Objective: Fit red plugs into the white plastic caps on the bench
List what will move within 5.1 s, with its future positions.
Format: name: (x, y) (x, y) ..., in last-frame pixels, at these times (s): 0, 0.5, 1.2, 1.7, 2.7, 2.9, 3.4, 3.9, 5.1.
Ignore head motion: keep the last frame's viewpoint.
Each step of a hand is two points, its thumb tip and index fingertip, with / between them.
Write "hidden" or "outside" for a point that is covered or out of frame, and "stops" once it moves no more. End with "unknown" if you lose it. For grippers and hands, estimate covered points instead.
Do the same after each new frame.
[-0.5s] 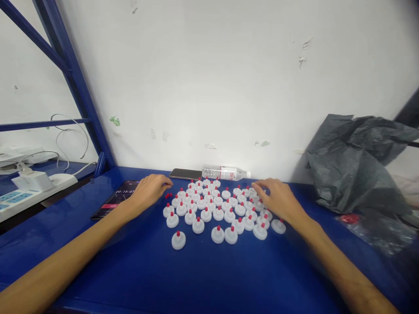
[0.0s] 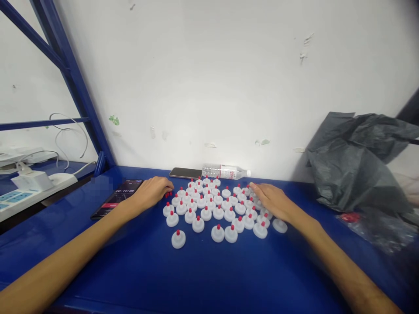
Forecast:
white plastic cap: (253, 191) (257, 177) (208, 210) (237, 187) (274, 194) (271, 197) (271, 197) hidden hidden
white plastic cap: (280, 225) (280, 225) (280, 225) (280, 225) (280, 225) (280, 225) (279, 224) (275, 211) (209, 215)
small red plug: hidden (257, 169) (200, 206) hidden hidden hidden hidden hidden hidden
small red plug: (283, 218) (283, 218) (283, 218) (283, 218) (283, 218) (283, 218) (282, 218) (277, 206) (200, 213)
right hand: (251, 184)/(255, 199) (254, 179)/(248, 177) (203, 219)/(203, 214) (235, 191)/(228, 193) (275, 190)/(270, 192) (272, 189)/(271, 192) (268, 212)/(274, 213) (268, 210)/(272, 217) (198, 224)/(197, 212)

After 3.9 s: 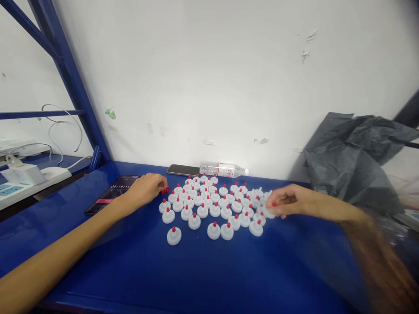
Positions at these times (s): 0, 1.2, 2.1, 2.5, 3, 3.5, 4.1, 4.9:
white plastic cap: (272, 209) (205, 213) (274, 174) (274, 181) (274, 211) stops
white plastic cap: (262, 212) (262, 212) (262, 212) (262, 212) (262, 212) (265, 212) (258, 182) (215, 208)
small red plug: (274, 204) (195, 210) hidden hidden hidden hidden hidden hidden
small red plug: hidden (264, 208) (264, 208) (264, 208) (264, 208) (267, 206) (253, 181) (206, 206)
left hand: (157, 187)/(163, 191) (196, 209)/(190, 219) (160, 161)/(152, 179) (165, 174)/(169, 173) (161, 182)/(166, 183) (160, 186)/(166, 189) (159, 183)/(168, 188) (204, 210)/(205, 209)
right hand: (264, 208)/(268, 215) (194, 221)/(193, 209) (262, 170)/(257, 167) (272, 176)/(273, 180) (274, 206)/(275, 206) (261, 208)/(263, 212) (254, 183)/(253, 182) (204, 209)/(209, 210)

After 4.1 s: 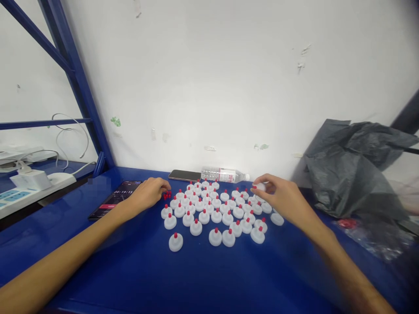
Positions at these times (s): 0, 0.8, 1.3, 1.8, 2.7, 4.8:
white plastic cap: (259, 188) (217, 214) (232, 208) (265, 204) hidden hidden
white plastic cap: hidden hidden hidden hidden (256, 207) (241, 190)
small red plug: (254, 187) (208, 212) hidden hidden hidden hidden
left hand: (161, 188)/(170, 193) (206, 216)/(207, 215) (191, 212)/(185, 223) unknown
right hand: (255, 188)/(254, 188) (205, 214)/(211, 216) (221, 203)/(223, 207) (262, 195)/(265, 200) (253, 202)/(254, 207) (239, 193)/(230, 186)

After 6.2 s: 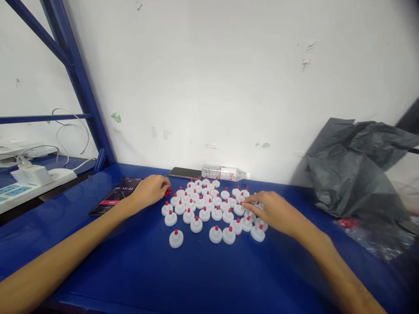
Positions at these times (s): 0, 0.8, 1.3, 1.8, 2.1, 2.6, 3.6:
white plastic cap: (249, 212) (224, 205) (211, 213) (234, 191) (256, 186) hidden hidden
white plastic cap: hidden hidden hidden hidden hidden (252, 199) (256, 178)
small red plug: hidden (217, 205) (203, 208) hidden hidden hidden hidden
left hand: (164, 186)/(167, 192) (199, 207)/(200, 208) (198, 212)/(204, 217) (183, 189)/(172, 207) (174, 175)/(173, 182) (168, 181)/(170, 181) (157, 185)/(165, 186)
right hand: (245, 200)/(243, 207) (223, 204)/(209, 193) (206, 219)/(196, 205) (231, 191)/(224, 186) (250, 185)/(249, 186) (243, 194)/(243, 201) (251, 182)/(245, 177)

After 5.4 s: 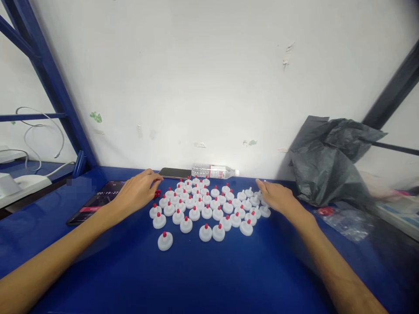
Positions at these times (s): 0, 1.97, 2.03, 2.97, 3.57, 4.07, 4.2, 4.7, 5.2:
white plastic cap: hidden (200, 210) (212, 197) hidden hidden hidden hidden hidden hidden
white plastic cap: (225, 189) (225, 189) (225, 189) (227, 189) (226, 189) (212, 199) (201, 213) (211, 195) (248, 191)
small red plug: (227, 184) (227, 184) (227, 184) (228, 185) (227, 184) (207, 192) (194, 208) hidden hidden
left hand: (156, 180)/(162, 181) (167, 185)/(158, 204) (162, 179)/(154, 197) (146, 190)/(150, 191) (153, 187)/(152, 193) (176, 191)/(179, 189) (187, 210)/(188, 204) (175, 192)/(162, 210) (152, 184)/(151, 192)
right hand: (260, 180)/(257, 192) (203, 212)/(198, 221) (215, 202)/(208, 210) (228, 191)/(222, 193) (225, 188)/(219, 189) (212, 201)/(205, 201) (196, 219)/(188, 219) (211, 200)/(202, 202) (250, 179)/(242, 177)

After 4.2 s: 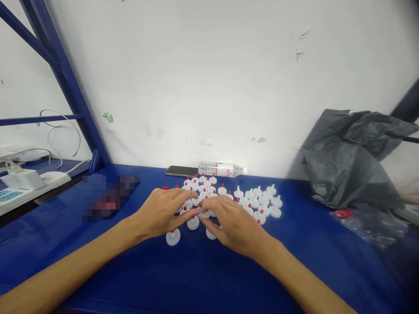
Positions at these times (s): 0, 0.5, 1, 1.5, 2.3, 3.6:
white plastic cap: (207, 210) (217, 193) (256, 189) hidden hidden hidden
white plastic cap: hidden hidden hidden hidden (247, 209) (206, 208)
left hand: (193, 207)/(194, 202) (182, 189)/(169, 206) (159, 181)/(158, 188) (155, 189)/(159, 192) (160, 185)/(158, 195) unknown
right hand: (202, 217)/(194, 216) (217, 198)/(208, 200) (258, 177)/(250, 175) (248, 180)/(243, 188) (244, 203)/(250, 211) (205, 208)/(200, 208)

